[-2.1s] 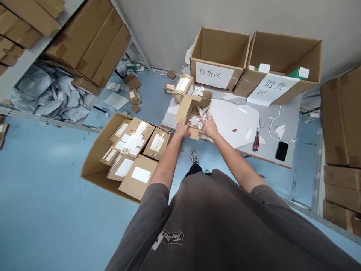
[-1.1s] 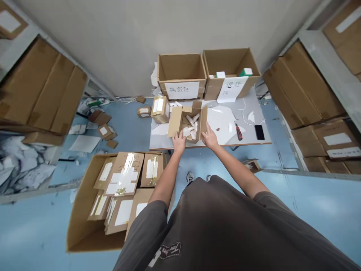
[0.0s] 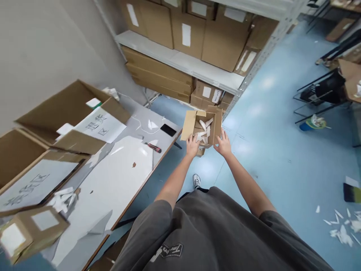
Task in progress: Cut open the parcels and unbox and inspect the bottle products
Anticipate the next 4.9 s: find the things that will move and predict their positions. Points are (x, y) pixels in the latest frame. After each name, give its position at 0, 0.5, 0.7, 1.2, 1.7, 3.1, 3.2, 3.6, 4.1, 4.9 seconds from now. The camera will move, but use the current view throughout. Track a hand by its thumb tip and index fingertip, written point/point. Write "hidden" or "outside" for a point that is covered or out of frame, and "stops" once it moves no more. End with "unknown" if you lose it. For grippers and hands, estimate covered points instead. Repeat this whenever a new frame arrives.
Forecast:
open cardboard box with white packing scraps: (203, 128) (216, 140) (214, 147) (215, 158) stops
left hand: (198, 144)/(200, 144) (216, 143)/(219, 140) (209, 141)/(210, 136) (159, 143)/(155, 137) (130, 154)/(122, 149) (142, 159)/(135, 155) (141, 159)/(135, 156) (140, 159)/(134, 156) (138, 160)/(132, 156) (136, 160)/(130, 155)
right hand: (215, 145)/(215, 137) (230, 148)/(232, 137) (223, 144)/(223, 134) (184, 136)/(182, 127) (169, 134)/(170, 127) (170, 133)/(169, 127) (169, 133)/(169, 127) (173, 131)/(174, 125) (170, 128)/(173, 125) (173, 125)/(174, 123)

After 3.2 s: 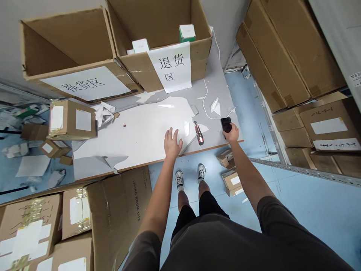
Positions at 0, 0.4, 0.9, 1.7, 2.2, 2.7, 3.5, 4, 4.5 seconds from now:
left hand: (180, 140)/(178, 130) (180, 139)/(177, 130) (177, 139)/(175, 129) (177, 139)/(175, 128) (142, 150)/(132, 134) (42, 223)/(3, 217) outside (59, 248)/(21, 265) (53, 253)/(17, 264)
right hand: (224, 132)/(230, 124) (231, 134)/(236, 127) (231, 127)/(235, 125) (239, 130)/(241, 127) (206, 131)/(211, 117) (103, 175)/(89, 157) (22, 264)/outside (58, 215)/(38, 212) (59, 214)/(28, 216)

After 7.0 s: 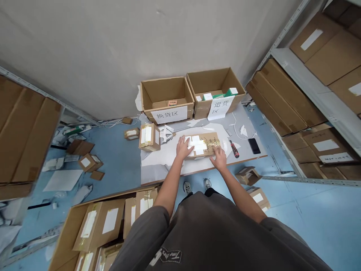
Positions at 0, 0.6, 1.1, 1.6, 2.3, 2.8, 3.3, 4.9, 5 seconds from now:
taped cardboard parcel with overlapping white labels: (202, 145) (201, 145) (198, 144) (198, 144) (201, 148) (199, 146) (199, 145) (195, 135) (195, 136)
left hand: (192, 146)/(189, 139) (192, 155)/(189, 147) (198, 164)/(196, 153) (198, 164)/(192, 152) (196, 146)/(188, 136) (194, 145)/(186, 137) (198, 160)/(191, 148) (193, 143)/(188, 136) (193, 145)/(188, 138)
right hand: (210, 156)/(213, 148) (201, 152)/(206, 142) (203, 161)/(203, 147) (207, 160)/(205, 148) (203, 138)/(203, 131) (203, 140)/(203, 132) (207, 157)/(205, 145) (201, 138)/(200, 131) (201, 140)/(201, 133)

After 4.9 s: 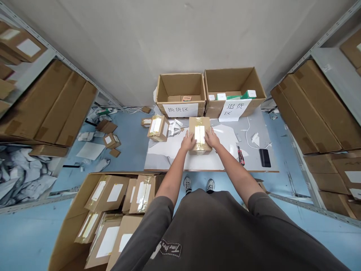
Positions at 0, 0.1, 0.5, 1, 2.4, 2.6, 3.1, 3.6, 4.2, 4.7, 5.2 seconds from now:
taped cardboard parcel with overlapping white labels: (200, 134) (200, 135) (199, 136) (200, 135) (197, 132) (197, 132) (197, 133) (199, 149) (198, 138) stops
left hand: (196, 142)/(193, 134) (196, 144)/(193, 136) (195, 155)/(193, 145) (194, 152)/(193, 143) (194, 139)/(190, 131) (193, 143)/(188, 132) (191, 143)/(189, 132) (193, 135)/(188, 128) (194, 143)/(191, 135) (197, 157)/(192, 145) (196, 156)/(192, 145)
right hand: (205, 138)/(207, 132) (205, 141)/(207, 133) (206, 155)/(207, 143) (207, 151)/(207, 142) (202, 134)/(205, 125) (202, 141)/(204, 130) (205, 142)/(205, 132) (206, 134)/(207, 127) (205, 137)/(204, 130) unknown

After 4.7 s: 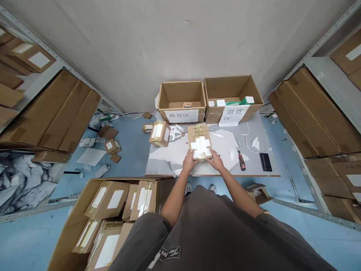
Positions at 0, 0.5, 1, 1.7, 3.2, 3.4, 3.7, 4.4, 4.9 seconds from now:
left hand: (199, 161)/(194, 149) (197, 161)/(194, 150) (200, 161)/(192, 148) (195, 163)/(189, 152) (197, 166)/(190, 155) (196, 165)/(190, 156) (192, 166)/(186, 152) (194, 165)/(192, 153) (199, 164)/(193, 152)

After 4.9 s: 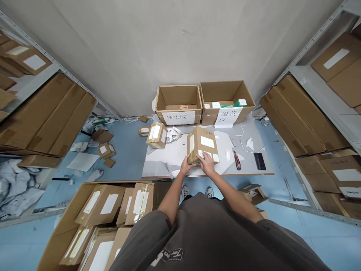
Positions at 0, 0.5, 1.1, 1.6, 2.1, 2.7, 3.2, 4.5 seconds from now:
right hand: (201, 161)/(196, 155) (197, 166)/(192, 159) (207, 165)/(205, 156) (205, 160)/(201, 152) (196, 163)/(186, 155) (206, 162)/(205, 153) (214, 163)/(214, 152) (236, 164)/(239, 157)

